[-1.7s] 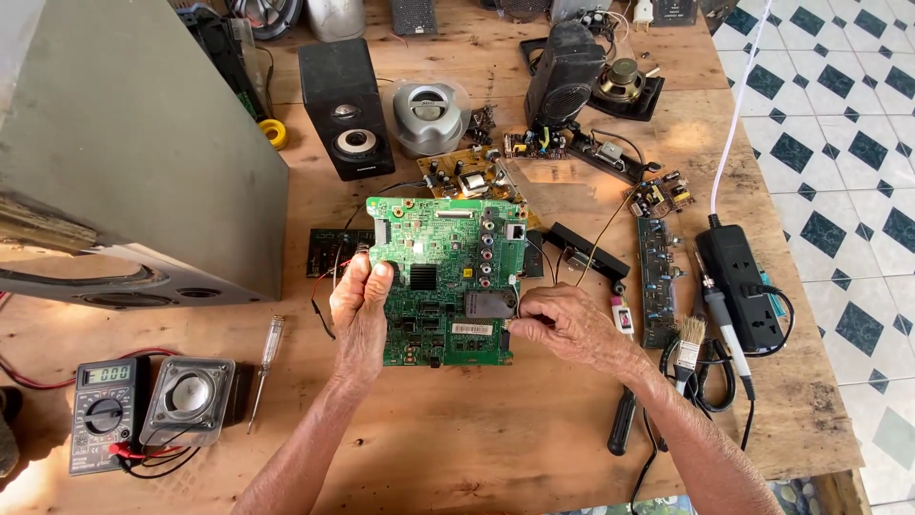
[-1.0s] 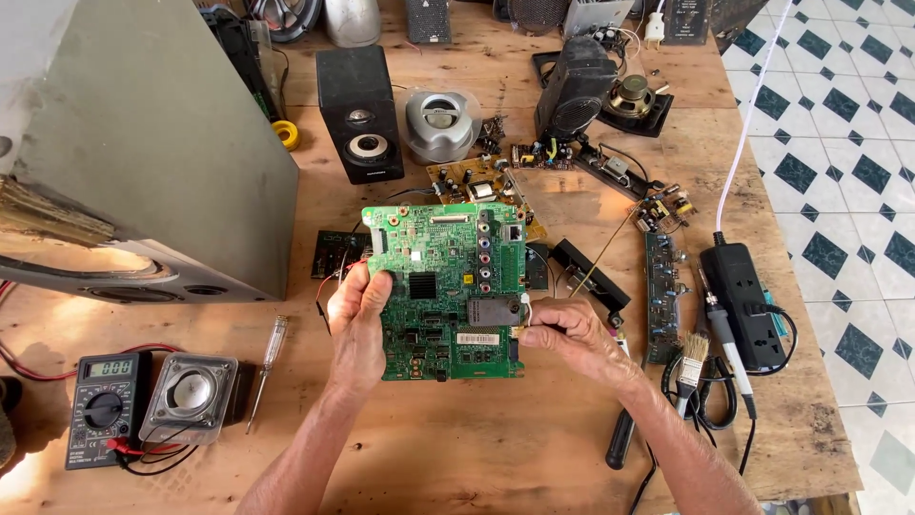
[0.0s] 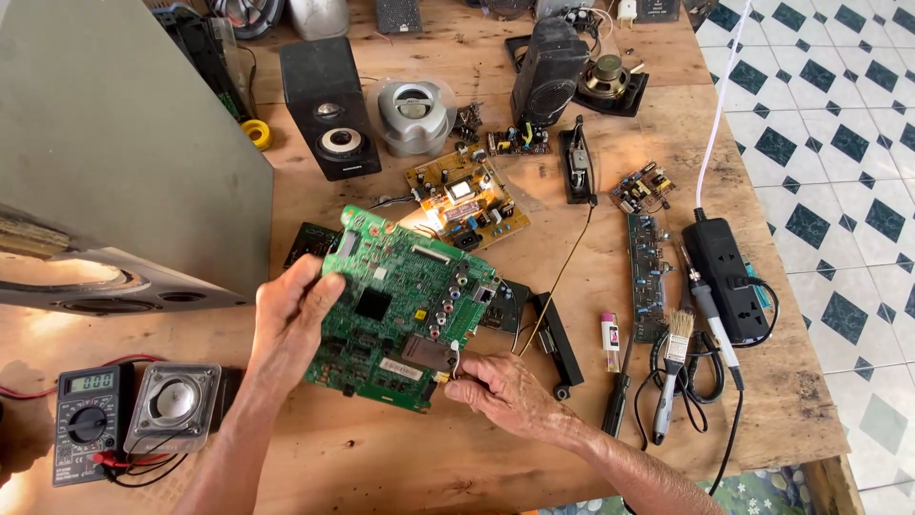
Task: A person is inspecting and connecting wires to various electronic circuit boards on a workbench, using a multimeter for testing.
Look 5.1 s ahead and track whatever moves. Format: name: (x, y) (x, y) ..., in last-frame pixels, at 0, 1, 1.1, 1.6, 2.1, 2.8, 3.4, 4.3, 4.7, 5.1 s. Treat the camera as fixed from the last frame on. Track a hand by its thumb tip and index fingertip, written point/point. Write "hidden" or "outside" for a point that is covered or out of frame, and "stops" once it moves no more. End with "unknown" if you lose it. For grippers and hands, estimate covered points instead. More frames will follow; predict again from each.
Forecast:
green main circuit board: (400, 309) (471, 272) (473, 271) (467, 270) (434, 274) (425, 272) (426, 273) (437, 296) (427, 285) (435, 295)
speaker wires with yellow connector: (448, 378) (468, 362) (470, 362) (481, 363) (473, 368) (473, 362) (471, 369) (461, 360) stops
left hand: (338, 276)/(303, 304) (483, 210)/(478, 203) (484, 222)/(473, 194) (409, 339)/(381, 322) (440, 345)/(430, 345) (440, 365)/(434, 344) (426, 364)/(430, 345) (435, 358)/(405, 336) (435, 350)/(421, 343) (443, 350)/(418, 340)
right hand: (447, 385)/(475, 395) (476, 342)/(476, 338) (481, 343)/(485, 340) (491, 340)/(500, 342) (498, 345)/(507, 330) (461, 369)/(460, 382) (463, 376)/(451, 385) (456, 361)/(456, 370) (455, 361)/(452, 369) (454, 362)/(465, 377)

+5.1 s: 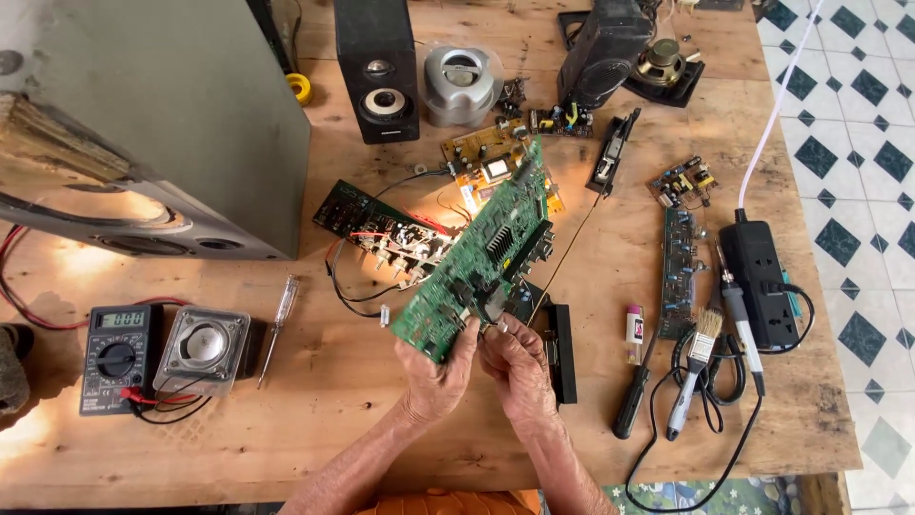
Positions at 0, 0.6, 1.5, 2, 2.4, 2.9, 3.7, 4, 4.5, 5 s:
green main circuit board: (476, 260) (468, 257) (448, 238) (452, 256) (440, 252) (448, 255) (451, 257) (442, 257) stops
speaker wires with yellow connector: (490, 328) (485, 327) (495, 330) (496, 336) (495, 334) (498, 340) (492, 349) (490, 345) (490, 348) (482, 350)
left hand: (478, 316)/(456, 303) (467, 325)/(420, 305) (462, 316)/(451, 312) (460, 318)/(454, 322) (453, 331)/(449, 321) (467, 325)/(446, 332) (465, 318)/(441, 336) (457, 347)/(438, 337) (456, 339)/(432, 342) (448, 330)/(445, 325)
right hand: (487, 330)/(497, 345) (486, 336)/(480, 321) (488, 333)/(501, 333) (489, 336)/(501, 337) (488, 332)/(497, 326) (493, 336)/(503, 335) (484, 346)/(495, 342) (484, 342)/(499, 343) (488, 344)/(498, 347) (481, 347)/(493, 347)

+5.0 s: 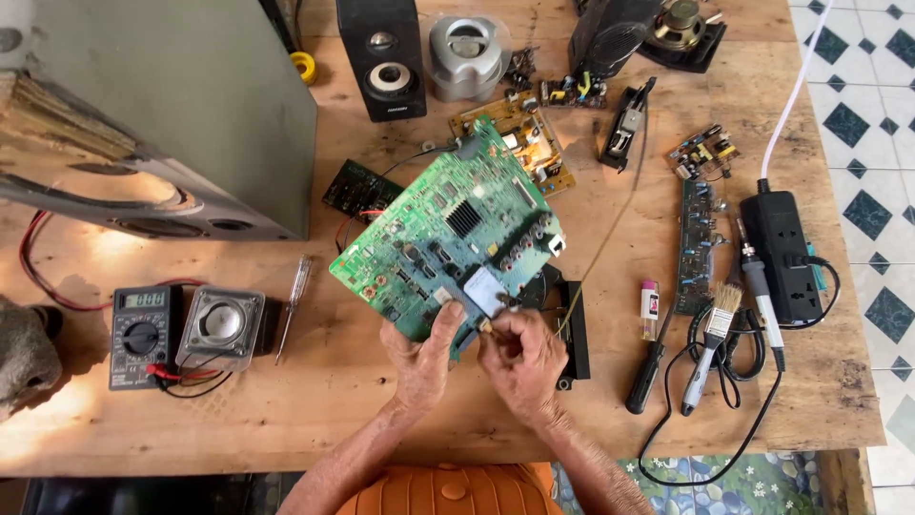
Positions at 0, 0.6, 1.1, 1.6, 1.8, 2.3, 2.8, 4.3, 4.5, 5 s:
green main circuit board: (449, 239) (444, 234) (453, 240) (467, 252) (469, 249) (457, 234) (465, 244) (480, 263) (488, 266) (486, 267)
speaker wires with yellow connector: (489, 329) (488, 316) (486, 321) (482, 325) (486, 324) (491, 318) (487, 321) (502, 332) stops
left hand: (456, 310)/(451, 305) (476, 288)/(444, 282) (471, 306)/(445, 289) (469, 313)/(450, 304) (472, 313)/(441, 298) (468, 304)/(454, 303) (485, 304)/(453, 294) (466, 295)/(437, 294) (472, 298)/(454, 290) (483, 305)/(468, 306)
right hand: (488, 325)/(500, 326) (492, 320)/(496, 323) (489, 321)/(487, 336) (483, 323)/(504, 343) (488, 324)/(518, 342) (490, 324)/(490, 325) (489, 318)/(491, 335) (503, 356)/(520, 355) (516, 353)/(525, 357) (538, 340)/(529, 351)

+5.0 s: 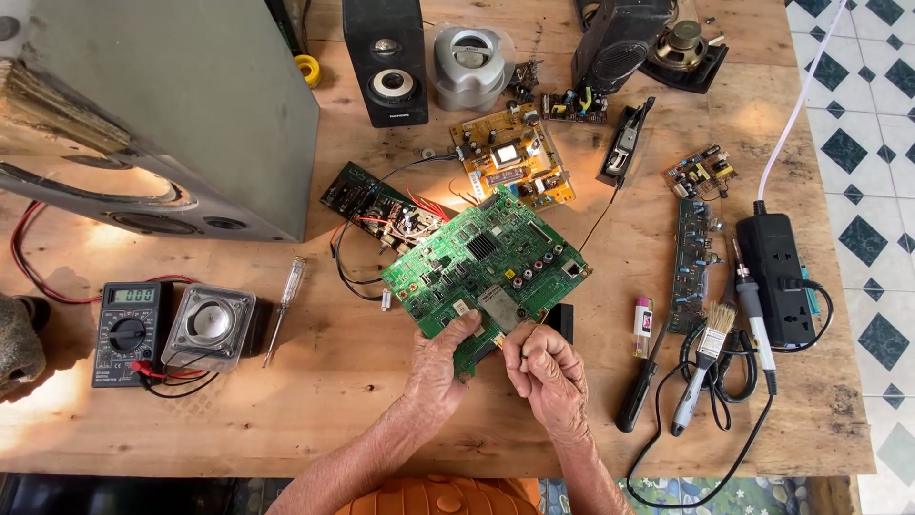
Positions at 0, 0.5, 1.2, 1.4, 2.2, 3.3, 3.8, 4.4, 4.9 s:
green main circuit board: (485, 278) (481, 280) (476, 272) (468, 269) (446, 250) (418, 238) (417, 256) (441, 292) (445, 314)
slim black TV speaker module: (563, 322) (563, 322) (563, 322) (563, 322) (563, 322) (563, 322) (563, 322) (563, 322) (502, 279)
speaker wires with yellow connector: (505, 343) (501, 349) (494, 347) (489, 349) (491, 340) (484, 329) (496, 322) (538, 300) (535, 310)
left hand: (480, 316)/(465, 315) (477, 322)/(462, 315) (474, 316)/(468, 315) (469, 319)/(463, 320) (465, 330)/(462, 320) (440, 306)/(431, 296) (444, 311)/(423, 309) (486, 359)/(469, 390) (525, 479)/(541, 461)
right hand: (534, 353)/(525, 364) (528, 354)/(520, 373) (516, 375)/(500, 378) (509, 373)/(501, 379) (502, 361)/(497, 365) (498, 343)/(497, 345) (518, 334)/(523, 320) (574, 301)/(545, 290) (565, 296)/(547, 315)

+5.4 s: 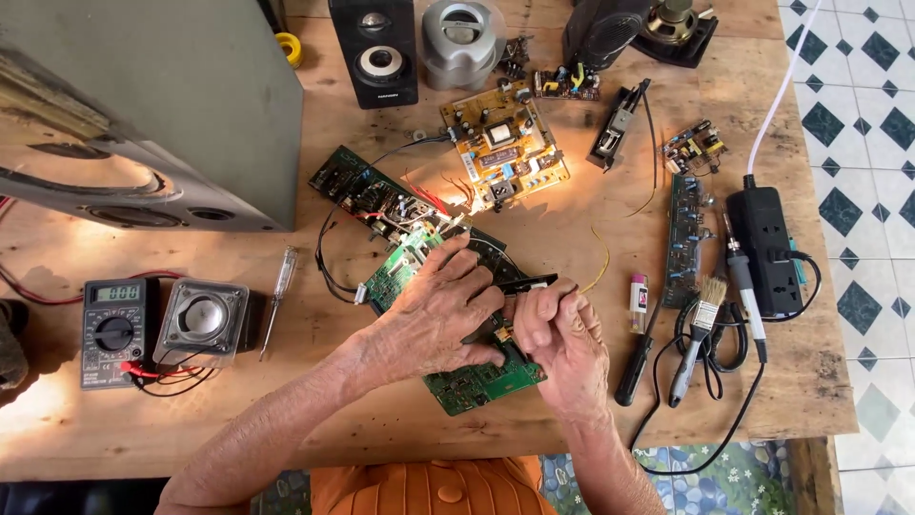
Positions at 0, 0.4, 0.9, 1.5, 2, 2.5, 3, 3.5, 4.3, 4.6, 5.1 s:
green main circuit board: (452, 322) (464, 347) (449, 358) (453, 362) (459, 362) (462, 361) (459, 365) (461, 364) (459, 365) (469, 374) (439, 359)
slim black TV speaker module: (529, 285) (558, 279) (539, 297) (505, 295) (543, 289) (552, 277) (576, 270) (488, 256) (496, 254) (503, 260) (521, 260)
speaker wires with yellow connector: (550, 310) (555, 326) (555, 320) (548, 329) (547, 320) (556, 320) (550, 318) (527, 309) (522, 312) (545, 302) (593, 286)
left hand: (507, 364)/(489, 303) (527, 382)/(488, 333) (519, 369)/(478, 346) (525, 375)/(483, 346) (527, 377)/(487, 348) (532, 387)/(488, 340) (534, 397)/(491, 350) (534, 391)/(492, 342) (530, 383)/(496, 342) (542, 417)/(508, 366) (511, 390)/(473, 338)
right hand: (580, 298)/(551, 319) (605, 300)/(568, 331) (571, 311)/(548, 350) (553, 315)/(539, 355) (548, 311)/(539, 352) (570, 299)/(537, 307) (541, 309)/(528, 354) (520, 282)/(520, 323) (506, 279)/(529, 319) (523, 258)/(545, 302) (578, 271)/(579, 301)

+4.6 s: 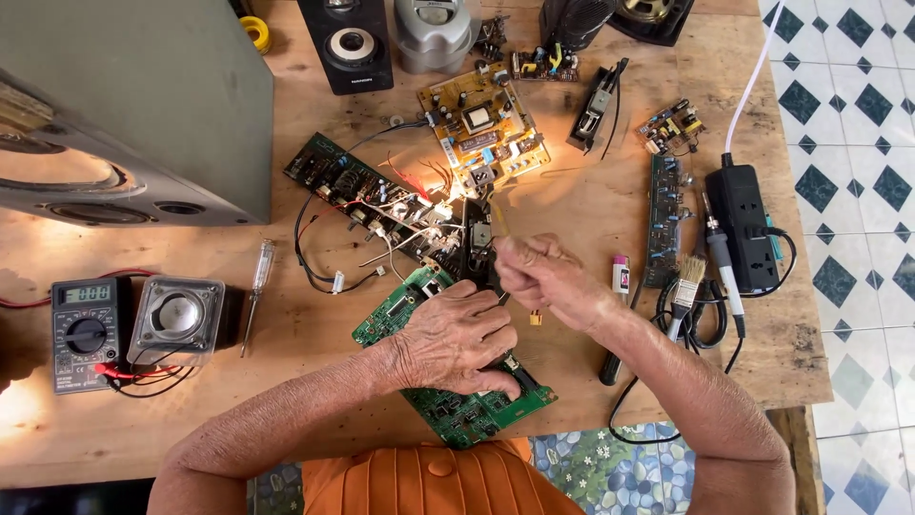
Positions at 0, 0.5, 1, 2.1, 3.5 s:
green main circuit board: (452, 358) (422, 344) (376, 284) (416, 303) (383, 354)
slim black TV speaker module: (478, 239) (496, 239) (492, 242) (492, 242) (625, 150)
speaker wires with yellow connector: (525, 282) (573, 264) (575, 241) (575, 241) (666, 111)
left hand: (525, 396)/(491, 347) (494, 371)/(456, 322) (451, 264)/(382, 233) (364, 284)/(325, 210) (342, 355)/(337, 329)
right hand: (502, 239)/(526, 282) (558, 251)/(560, 281) (585, 264)/(598, 227) (486, 342)/(479, 302) (688, 100)/(678, 99)

